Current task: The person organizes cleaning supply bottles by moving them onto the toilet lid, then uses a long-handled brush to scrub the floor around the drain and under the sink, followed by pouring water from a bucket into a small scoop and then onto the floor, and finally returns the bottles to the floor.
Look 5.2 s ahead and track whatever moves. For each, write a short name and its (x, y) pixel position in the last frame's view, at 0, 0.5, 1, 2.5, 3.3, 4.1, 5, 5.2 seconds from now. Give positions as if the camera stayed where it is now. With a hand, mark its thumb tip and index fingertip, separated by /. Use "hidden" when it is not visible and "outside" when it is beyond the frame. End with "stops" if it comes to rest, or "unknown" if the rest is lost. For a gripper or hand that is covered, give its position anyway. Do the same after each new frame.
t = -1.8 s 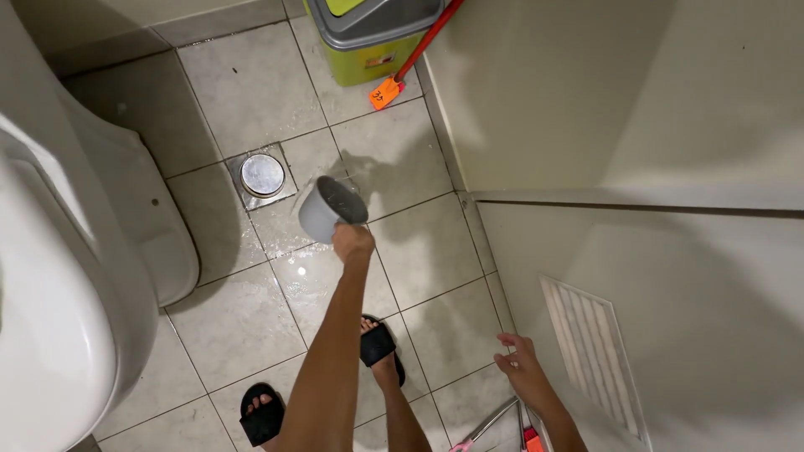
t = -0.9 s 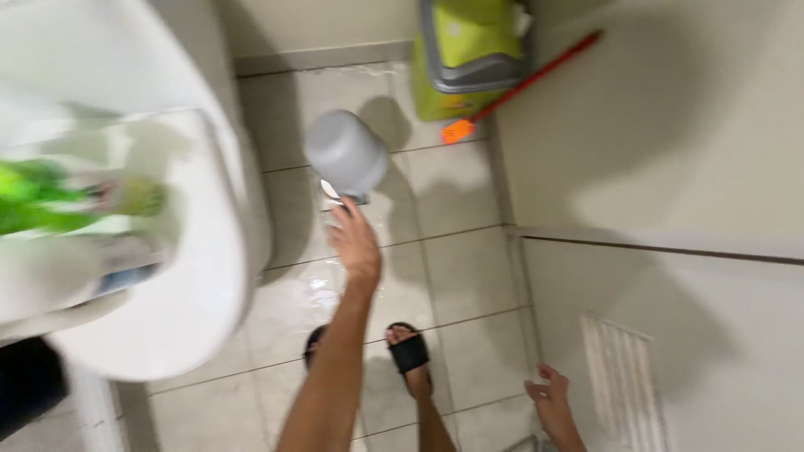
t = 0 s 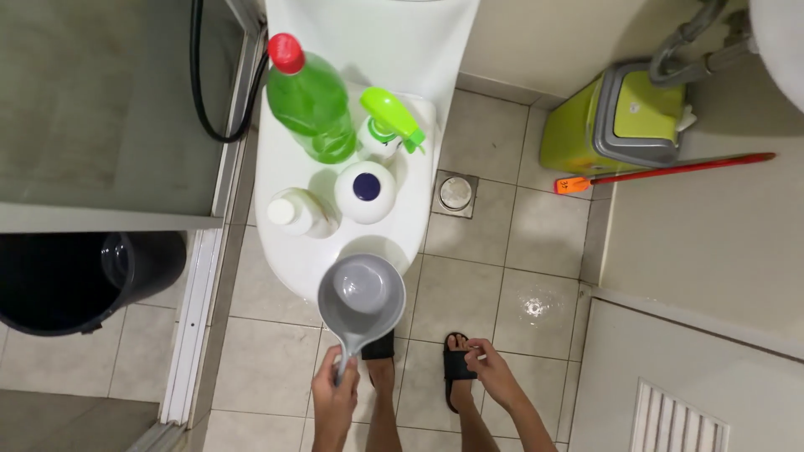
gray plastic water scoop: (361, 299) (340, 290) (352, 296) stops
white bottle with navy cap: (366, 192) (366, 192) (366, 192) (411, 203) (614, 264) (632, 246) (621, 247) (621, 247)
spray bottle with green trigger: (384, 129) (384, 129) (384, 129) (384, 129) (384, 129) (384, 129) (384, 129) (379, 174)
left hand: (356, 359)/(359, 351) (346, 345)/(328, 335) (330, 347)/(316, 329) (330, 321)/(324, 303) (512, 399)/(526, 386) (510, 391)/(513, 369) (466, 410)/(467, 397) (444, 414)/(446, 399)
right hand: (466, 354)/(466, 344) (455, 360)/(454, 348) (457, 302)/(453, 274) (420, 209)/(436, 183) (638, 261)/(652, 259) (653, 248)/(666, 245) (401, 208)/(413, 153) (368, 200)/(385, 159)

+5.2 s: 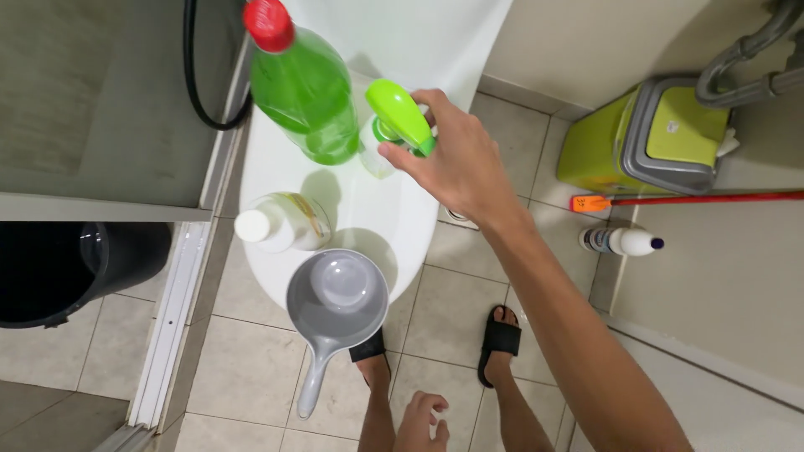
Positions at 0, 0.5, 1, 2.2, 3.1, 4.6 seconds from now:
spray bottle with green trigger: (391, 132) (486, 186) (622, 285) (607, 216) stops
green bottle with red cap: (305, 90) (305, 90) (305, 90) (305, 90) (334, 51) (572, 257)
white bottle with yellow label: (284, 223) (284, 223) (284, 223) (284, 223) (321, 166) (567, 207)
left hand: (441, 425)/(444, 408) (457, 429)/(460, 411) (563, 398)/(562, 384) (561, 270)/(558, 247) (320, 167)/(302, 133) (568, 212)/(567, 193)
right hand: (385, 152)/(410, 99) (523, 200)/(535, 154) (635, 293)/(647, 279) (567, 271)/(565, 242) outside (588, 262)/(600, 263)

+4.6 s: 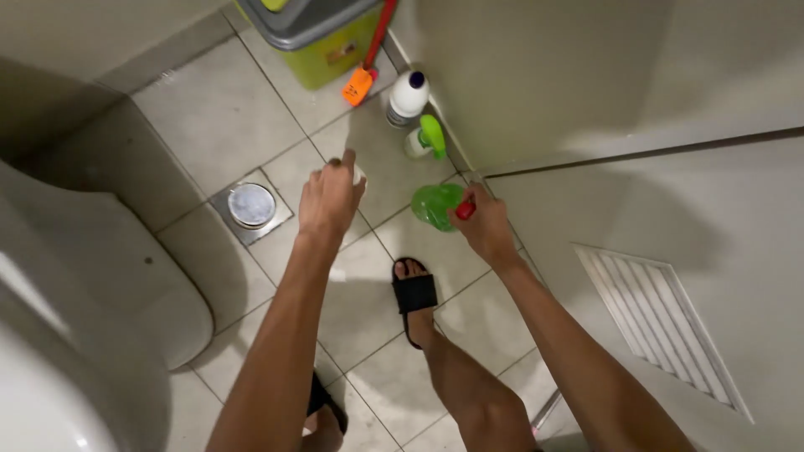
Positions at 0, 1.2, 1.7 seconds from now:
green bottle with red cap: (441, 206) (420, 195) (445, 217)
white bottle with yellow label: (356, 176) (337, 139) (351, 153)
left hand: (362, 181)/(345, 157) (347, 170)/(319, 127) (317, 303)/(291, 256)
right hand: (447, 212)/(464, 201) (429, 220)/(450, 186) (439, 297)/(450, 240)

